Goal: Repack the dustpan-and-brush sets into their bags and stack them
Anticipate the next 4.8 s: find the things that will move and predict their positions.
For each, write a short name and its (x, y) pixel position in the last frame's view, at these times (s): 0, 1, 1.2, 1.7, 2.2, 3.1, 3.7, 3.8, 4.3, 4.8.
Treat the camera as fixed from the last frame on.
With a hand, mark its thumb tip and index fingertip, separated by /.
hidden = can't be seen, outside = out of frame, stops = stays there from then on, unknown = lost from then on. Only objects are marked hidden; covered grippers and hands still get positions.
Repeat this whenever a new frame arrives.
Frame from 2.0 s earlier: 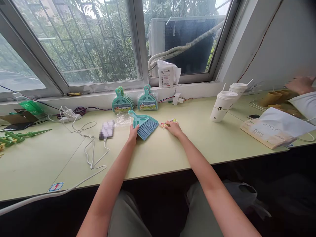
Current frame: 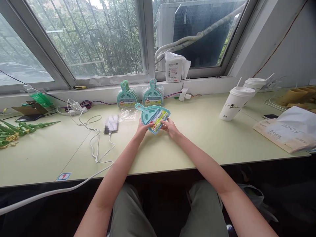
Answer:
teal dustpan-and-brush set: (153, 117) (156, 115) (158, 114) (158, 116) (159, 121) (155, 122) (159, 112) (159, 112) (156, 114) (156, 116)
colorful label card: (158, 120) (162, 117) (164, 117) (163, 119) (165, 122) (160, 123) (165, 115) (164, 115) (161, 117) (161, 120)
clear plastic bag: (129, 115) (129, 115) (130, 114) (134, 116) (131, 119) (138, 111) (139, 102) (139, 102) (146, 105) (147, 108)
left hand: (154, 124)/(148, 115) (141, 115)/(140, 112) (135, 119)/(130, 112) (137, 123)/(137, 121) (138, 127)/(142, 123) (142, 125)/(146, 116) (134, 115)/(121, 111) (134, 114)/(132, 112) (150, 118)/(150, 115) (153, 120)/(153, 115)
right hand: (160, 121)/(161, 118) (162, 120)/(163, 118) (164, 120)/(164, 118) (164, 121)/(164, 118) (167, 124)/(165, 121) (161, 124)/(161, 122) (165, 118)/(166, 116) (165, 117)/(166, 116) (162, 119)/(163, 116) (161, 122)/(164, 117)

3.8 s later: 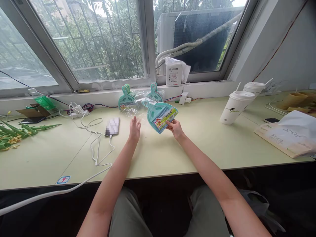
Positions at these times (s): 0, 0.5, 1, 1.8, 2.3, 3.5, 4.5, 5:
teal dustpan-and-brush set: (159, 115) (156, 118) (157, 119) (159, 113) (157, 114) (154, 121) (156, 117) (141, 114)
colorful label card: (165, 118) (162, 120) (162, 123) (162, 120) (161, 120) (156, 127) (156, 123) (141, 120)
clear plastic bag: (140, 105) (146, 109) (148, 111) (157, 109) (157, 112) (153, 120) (156, 115) (141, 113)
left hand: (135, 118)/(133, 115) (151, 122)/(151, 118) (154, 123)/(153, 118) (155, 123)/(158, 119) (155, 125)/(154, 121) (149, 128)/(151, 127) (148, 124)/(147, 125) (126, 120)/(122, 119)
right hand: (165, 120)/(166, 119) (162, 123)/(164, 119) (161, 125)/(165, 121) (163, 121)/(165, 118) (162, 122)/(163, 119) (168, 120)/(166, 121) (165, 124)/(169, 122) (153, 121)/(153, 118)

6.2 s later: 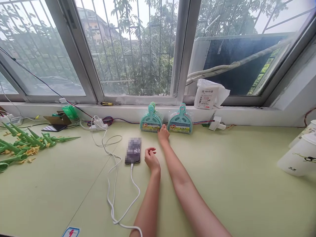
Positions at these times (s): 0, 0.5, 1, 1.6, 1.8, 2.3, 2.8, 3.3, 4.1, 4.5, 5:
teal dustpan: (180, 121) (180, 121) (180, 121) (186, 132) (187, 153) (168, 153) (169, 151) (173, 154) stops
teal hand brush: (180, 123) (180, 123) (180, 123) (186, 133) (187, 153) (166, 153) (168, 151) (172, 155) stops
colorful label card: (180, 129) (180, 129) (180, 128) (187, 139) (191, 162) (169, 161) (171, 159) (174, 164) stops
clear plastic bag: (180, 120) (180, 120) (180, 120) (186, 131) (186, 152) (166, 153) (168, 152) (172, 157) stops
bagged pink dustpan set: hidden hidden hidden (186, 126) (186, 126) (190, 145) (186, 136) (181, 119) stops
left hand: (151, 152)/(154, 149) (152, 151)/(155, 149) (153, 150)/(156, 148) (159, 145)/(158, 145) (177, 151)/(176, 149) (157, 149)/(160, 145) (158, 147)/(158, 145) (163, 148)/(161, 145) stops
right hand: (159, 129)/(162, 127) (157, 127)/(160, 122) (191, 130)/(194, 128) (204, 134)/(203, 134) (204, 149)/(204, 151) (188, 146)/(192, 138) (187, 141)/(191, 133) (187, 125)/(187, 120) (184, 131)/(179, 125) (185, 132)/(181, 130) (181, 135)/(180, 132)

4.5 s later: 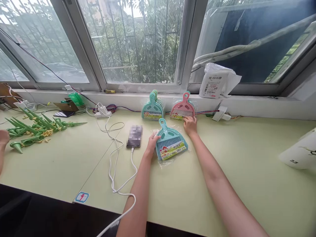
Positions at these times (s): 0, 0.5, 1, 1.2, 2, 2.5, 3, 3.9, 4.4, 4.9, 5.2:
teal dustpan: (169, 142) (169, 142) (169, 141) (169, 141) (166, 138) (178, 138) (185, 145) (188, 157) (207, 141) (193, 142) (179, 143)
teal hand brush: (169, 142) (169, 142) (169, 141) (169, 141) (166, 138) (179, 139) (188, 146) (191, 156) (208, 138) (195, 142) (181, 145)
colorful label card: (172, 150) (172, 149) (171, 149) (172, 148) (170, 145) (188, 143) (200, 157) (206, 160) (220, 147) (208, 150) (219, 144)
clear plastic bag: (169, 144) (169, 144) (169, 143) (169, 143) (167, 140) (180, 141) (189, 150) (174, 162) (154, 138) (156, 138) (156, 138)
left hand: (161, 136)/(161, 133) (161, 135)/(160, 132) (161, 135)/(160, 133) (161, 135)/(160, 133) (159, 134)/(156, 130) (170, 139)/(169, 137) (175, 144)/(176, 142) (174, 142)/(171, 141) (154, 137)/(141, 128) (179, 142)/(179, 138) (170, 137)/(171, 140)
right hand: (185, 122)/(182, 120) (181, 124)/(181, 121) (183, 120)/(182, 114) (184, 119)/(183, 111) (199, 119)/(195, 116) (194, 142)/(192, 144) (200, 150)/(196, 144) (201, 151)/(199, 148) (217, 141)/(224, 144) (206, 142)/(207, 142) (214, 140)/(223, 139)

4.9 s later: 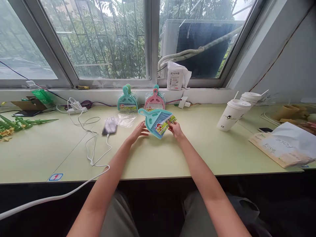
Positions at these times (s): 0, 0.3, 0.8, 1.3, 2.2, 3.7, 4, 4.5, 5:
teal dustpan: (157, 122) (148, 126) (150, 130) (153, 126) (149, 133) (164, 135) (163, 136) (159, 132) (152, 125)
teal hand brush: (158, 122) (149, 127) (150, 131) (153, 128) (176, 136) (163, 134) (163, 135) (158, 133) (153, 126)
colorful label card: (165, 125) (174, 121) (190, 121) (190, 123) (190, 123) (190, 123) (190, 123) (190, 123) (186, 123)
left hand: (145, 122)/(147, 122) (139, 122)/(141, 125) (142, 124)/(142, 128) (147, 125)/(147, 121) (137, 124)/(137, 126) (150, 132)/(154, 129) (149, 133)/(154, 134) (154, 125)/(156, 122) (148, 125)/(149, 121)
right hand: (166, 121)/(168, 122) (173, 120)/(180, 119) (192, 120)/(196, 123) (155, 123)/(155, 123) (177, 122)/(177, 126) (156, 132)/(157, 131) (155, 132)/(157, 132) (156, 123)/(158, 123) (181, 125)/(182, 123)

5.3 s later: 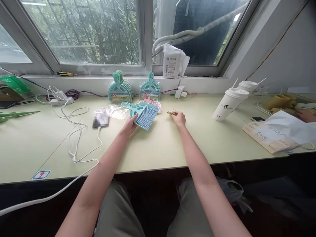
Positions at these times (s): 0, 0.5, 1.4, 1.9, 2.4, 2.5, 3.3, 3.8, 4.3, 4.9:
teal dustpan: (143, 114) (141, 111) (149, 111) (159, 110) (157, 113) (157, 112) (145, 120) (142, 120) (145, 110) (149, 104)
teal hand brush: (145, 115) (142, 111) (150, 111) (159, 110) (157, 112) (158, 112) (146, 120) (143, 119) (145, 109) (150, 104)
colorful label card: (173, 113) (146, 113) (154, 114) (163, 111) (160, 113) (161, 113) (150, 120) (147, 120) (150, 112) (154, 109)
clear plastic bag: (118, 112) (118, 112) (118, 112) (109, 114) (111, 113) (113, 113) (116, 114) (123, 108) (131, 96) (139, 93)
left hand: (139, 113)/(139, 112) (140, 114)/(138, 109) (133, 113)/(130, 108) (120, 122)/(124, 121) (118, 122)/(123, 116) (116, 121)/(120, 120) (120, 122)/(123, 122) (123, 114)/(126, 112) (127, 107)/(116, 98) (140, 110)/(142, 107)
right hand: (172, 114)/(172, 113) (143, 122)/(141, 115) (157, 114)/(159, 110) (165, 113)/(167, 110) (163, 114)/(166, 111) (162, 114)/(166, 111) (153, 119)/(153, 115) (150, 120)/(151, 116) (152, 113)/(154, 111) (156, 110)/(158, 107)

